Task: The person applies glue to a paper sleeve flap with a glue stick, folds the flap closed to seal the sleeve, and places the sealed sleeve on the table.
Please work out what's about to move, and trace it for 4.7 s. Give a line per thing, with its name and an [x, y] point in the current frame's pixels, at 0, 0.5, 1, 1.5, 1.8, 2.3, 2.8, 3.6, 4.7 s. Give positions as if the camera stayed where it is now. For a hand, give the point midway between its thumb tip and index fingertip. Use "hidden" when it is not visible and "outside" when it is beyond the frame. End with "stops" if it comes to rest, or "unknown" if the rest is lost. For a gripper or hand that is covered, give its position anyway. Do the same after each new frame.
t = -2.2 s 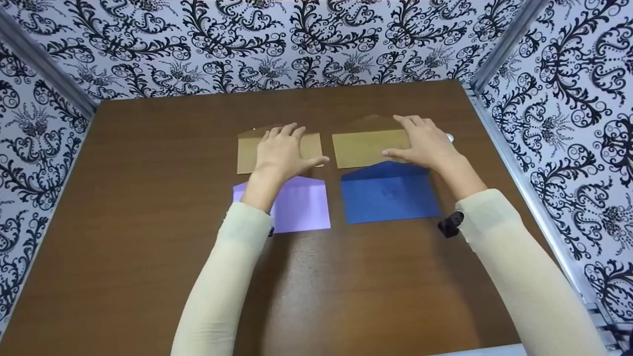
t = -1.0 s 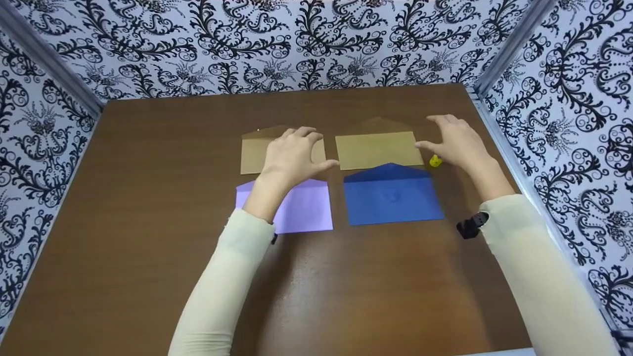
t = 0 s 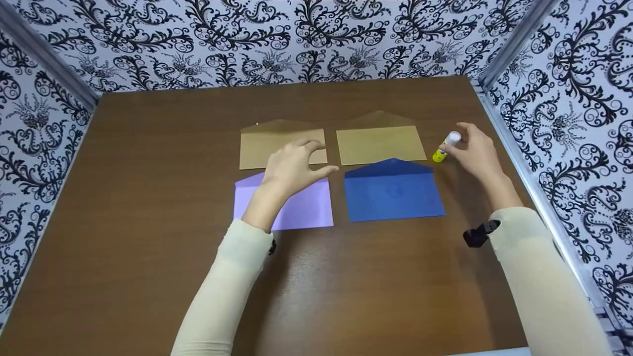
yellow glue stick: [444, 149] [445, 149] [445, 148] [443, 147] [442, 144] [432, 138] [416, 140] [368, 165] [341, 185]
small translucent glue stick cap: [454, 137] [453, 138] [453, 138] [451, 137] [449, 132] [439, 124] [421, 123] [365, 146] [322, 177]
left hand: [333, 160] [328, 165] [321, 170] [318, 171] [318, 171] [318, 171] [319, 167] [322, 166] [331, 181]
right hand: [452, 138] [450, 144] [447, 150] [445, 149] [444, 145] [432, 139] [415, 141] [367, 167] [338, 191]

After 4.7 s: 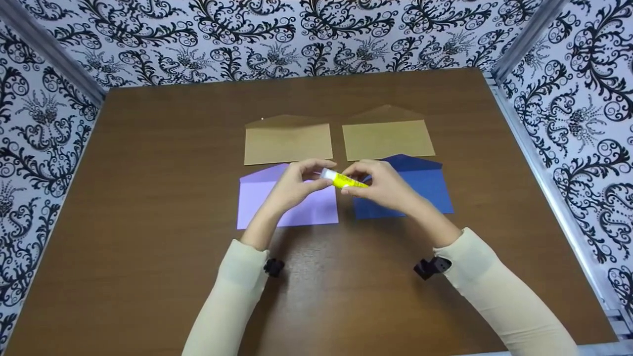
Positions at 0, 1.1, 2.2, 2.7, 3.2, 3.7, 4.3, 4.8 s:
yellow glue stick: [346, 182] [345, 184] [343, 184] [344, 182] [346, 180] [349, 177] [348, 173] [340, 161]
small translucent glue stick cap: [326, 174] [323, 179] [322, 181] [321, 180] [323, 178] [324, 175] [323, 171] [315, 149]
left hand: [336, 177] [332, 183] [331, 185] [328, 183] [330, 180] [334, 179] [332, 173] [323, 143]
right hand: [343, 188] [342, 188] [341, 188] [341, 186] [344, 184] [345, 182] [345, 177] [335, 162]

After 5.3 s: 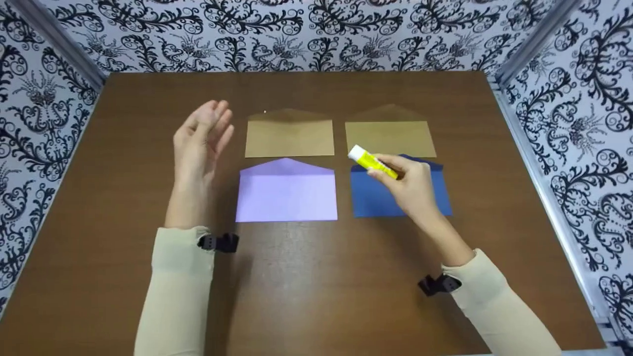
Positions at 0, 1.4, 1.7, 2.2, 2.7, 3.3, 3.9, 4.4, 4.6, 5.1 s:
yellow glue stick: hidden [377, 170] [377, 171] [375, 172] [376, 172] [375, 171] [373, 170] [370, 171] [368, 172] [364, 175]
small translucent glue stick cap: [207, 117] [215, 159] [214, 163] [215, 168] stops
left hand: [214, 110] [219, 159] [219, 164] [217, 170] [215, 173] [239, 154] [291, 154] [322, 173] [331, 180] [345, 190]

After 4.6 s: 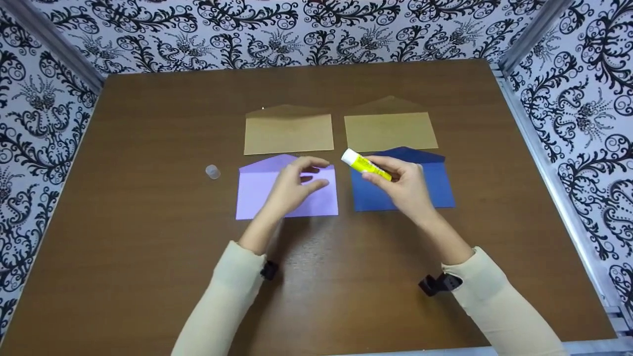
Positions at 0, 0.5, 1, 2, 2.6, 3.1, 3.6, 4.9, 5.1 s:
yellow glue stick: [367, 166] [363, 169] [360, 172] [351, 174] [339, 171] stops
left hand: [330, 175] [345, 185] [354, 181] [346, 173] [337, 166] stops
right hand: [365, 170] [361, 173] [358, 175] [352, 177] [353, 179] [355, 179] [356, 179] stops

